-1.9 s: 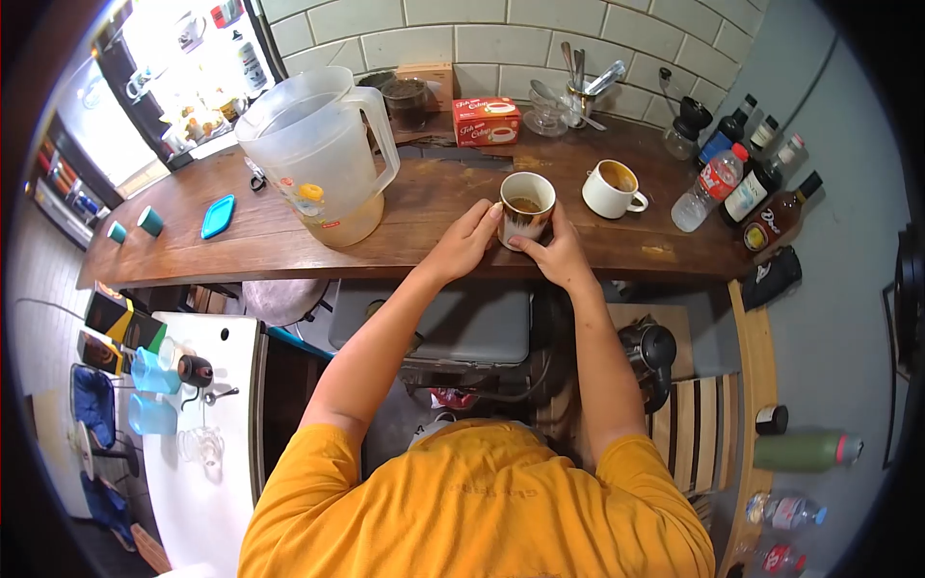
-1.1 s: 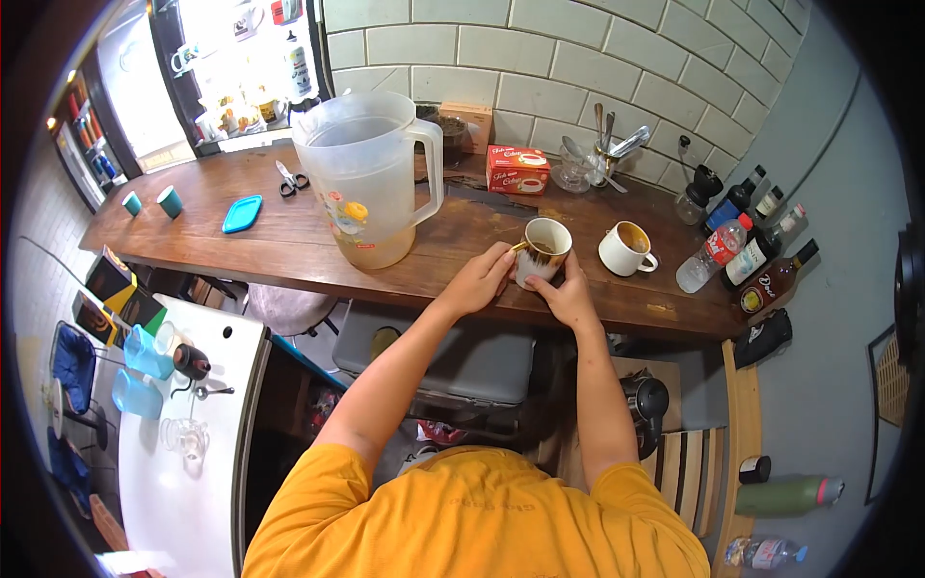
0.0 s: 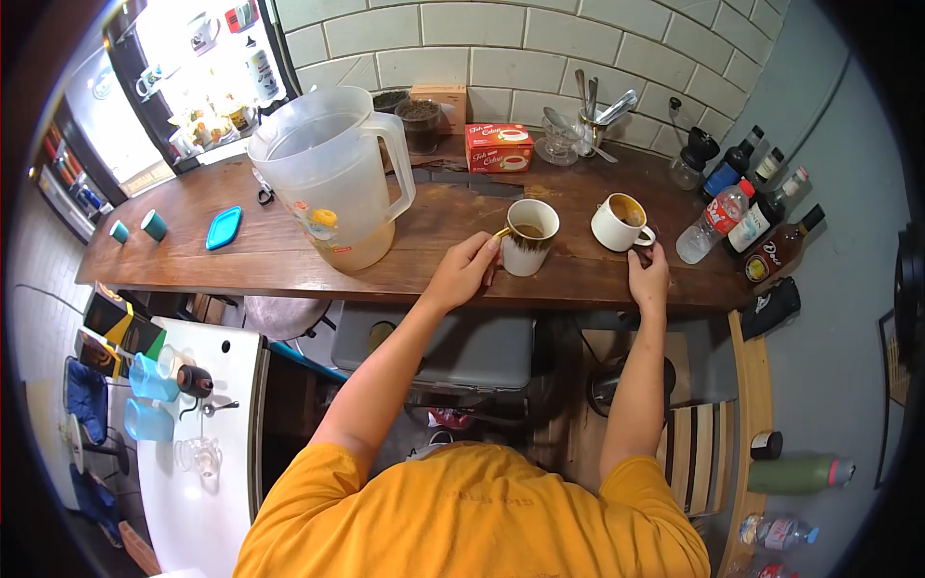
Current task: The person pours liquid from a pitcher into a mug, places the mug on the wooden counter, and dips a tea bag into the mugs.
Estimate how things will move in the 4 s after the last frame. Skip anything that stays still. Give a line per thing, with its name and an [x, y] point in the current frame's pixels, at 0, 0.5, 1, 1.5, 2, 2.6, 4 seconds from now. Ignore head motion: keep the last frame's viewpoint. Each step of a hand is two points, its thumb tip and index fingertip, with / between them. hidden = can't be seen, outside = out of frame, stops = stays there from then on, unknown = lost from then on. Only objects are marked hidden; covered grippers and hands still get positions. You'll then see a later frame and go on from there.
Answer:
right hand: [633, 252]/[649, 239] [644, 250]/[645, 251] [651, 238]/[647, 216] [651, 235]/[647, 222] [647, 238]/[644, 224] [650, 221]/[647, 213] [644, 111]/[654, 135]

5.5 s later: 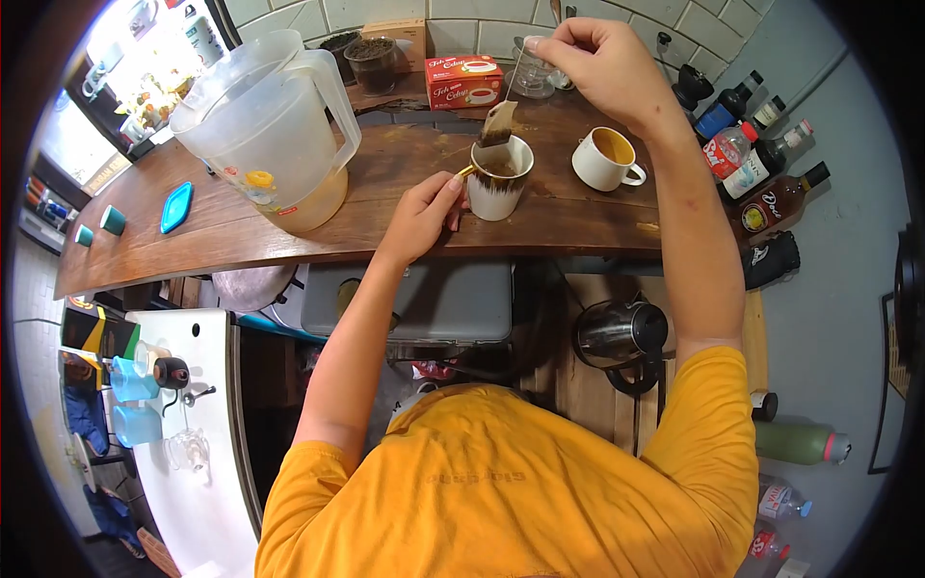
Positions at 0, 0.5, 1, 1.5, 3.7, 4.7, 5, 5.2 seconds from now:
tea bag with string and tag: [497, 124] [515, 133] [507, 134] [499, 164] [506, 169] [515, 128] [533, 100] [538, 108]
right hand: [530, 43]/[555, 66] [542, 51]/[567, 75] [533, 64]/[557, 87] [518, 108]/[542, 121] [512, 135]/[535, 142] [555, 42]/[579, 64] [581, 4]/[604, 35] [577, 12]/[602, 45]

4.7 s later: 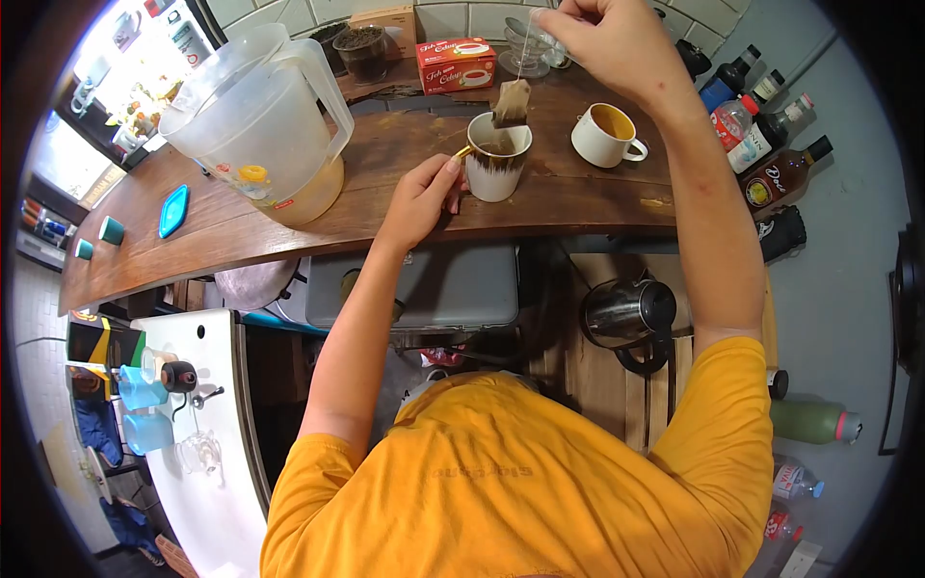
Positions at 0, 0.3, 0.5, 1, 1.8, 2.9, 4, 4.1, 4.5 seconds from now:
tea bag with string and tag: [510, 104] [528, 74] [533, 82] [557, 80] hidden hidden hidden hidden hidden
tea bag with string and tag: hidden hidden hidden hidden hidden [603, 117] [591, 101] [595, 89] [637, 127]
left hand: [455, 162]/[464, 183] [454, 162]/[464, 184] [454, 164]/[464, 183] [454, 164]/[463, 185] [456, 162]/[465, 183] [454, 161]/[464, 182] [422, 150]/[443, 164] [416, 148]/[440, 156] [414, 146]/[439, 153]
right hand: [546, 15]/[572, 37] outside/[597, 6] outside/[595, 16] outside/[637, 26] [649, 115]/[654, 112] [628, 41]/[627, 61] [639, 20]/[653, 35] [655, 12]/[669, 27] [666, 28]/[688, 46]

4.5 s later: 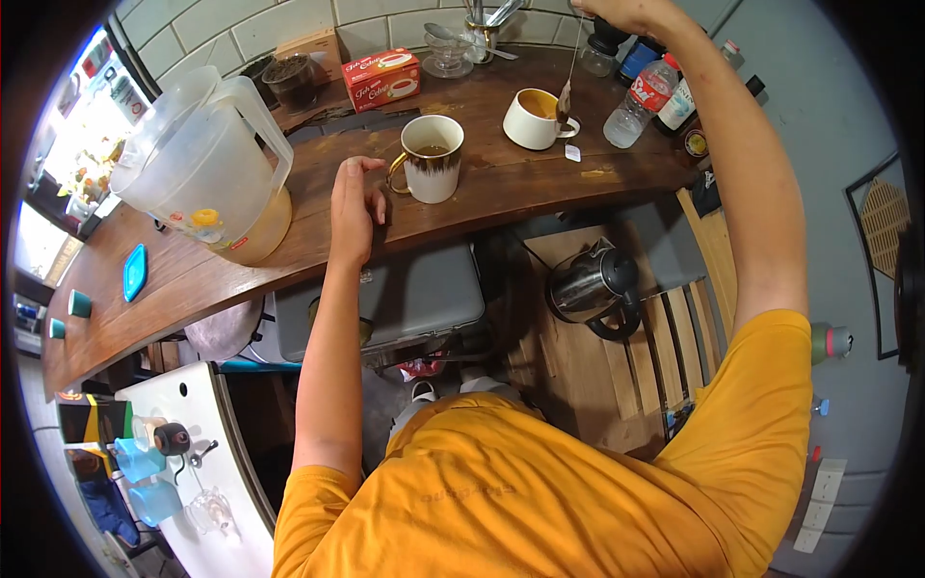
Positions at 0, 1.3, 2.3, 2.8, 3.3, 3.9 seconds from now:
tea bag with string and tag: [564, 104] [542, 106] [539, 107] [541, 107] [546, 106] [561, 77]
right hand: [578, 5]/[601, 17] [570, 31]/[598, 36] [563, 33]/[589, 49] [556, 34]/[584, 47] [561, 24]/[581, 34] outside

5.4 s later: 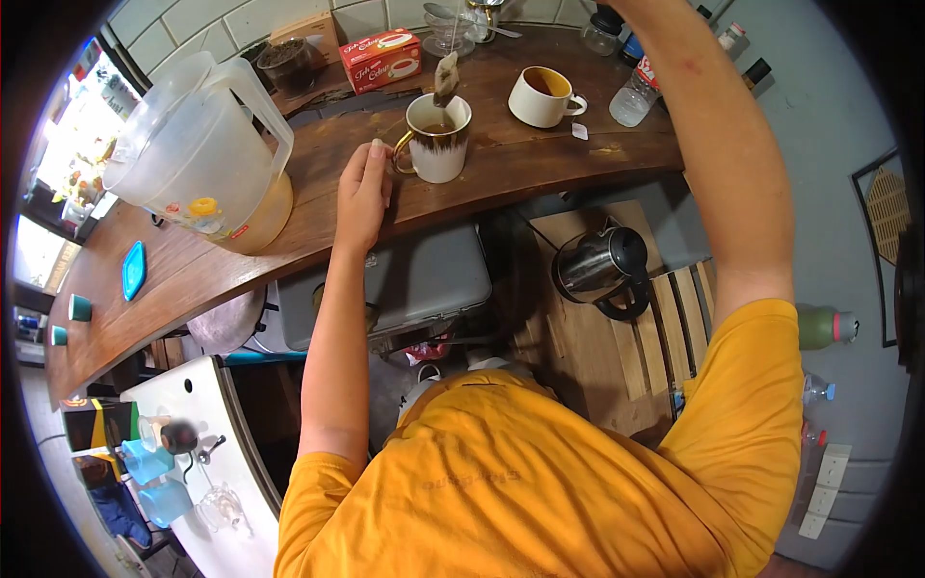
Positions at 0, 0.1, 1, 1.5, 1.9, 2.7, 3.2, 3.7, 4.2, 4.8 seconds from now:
tea bag with string and tag: hidden hidden [440, 94] [440, 88] [442, 94] [446, 93] [484, 64] [519, 41] [550, 80] [545, 84]

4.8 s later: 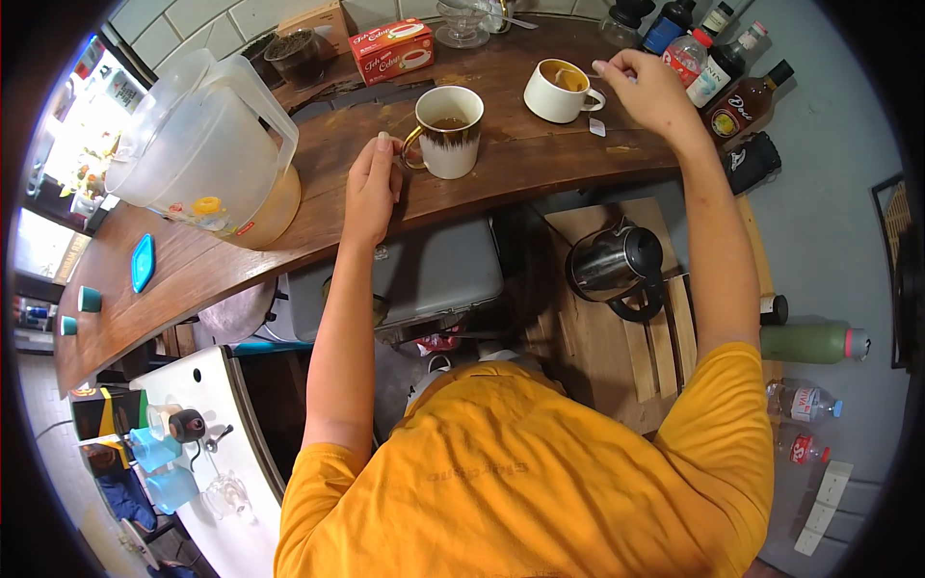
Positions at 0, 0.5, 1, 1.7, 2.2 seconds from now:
left hand: [382, 138]/[407, 150] [384, 138]/[409, 150] [404, 146]/[417, 155] [403, 144]/[416, 158] [398, 165]/[386, 168]
right hand: [597, 66]/[613, 74] [565, 163]/[578, 164] [559, 221]/[569, 223] [587, 276]/[589, 275] [652, 296]/[651, 295]

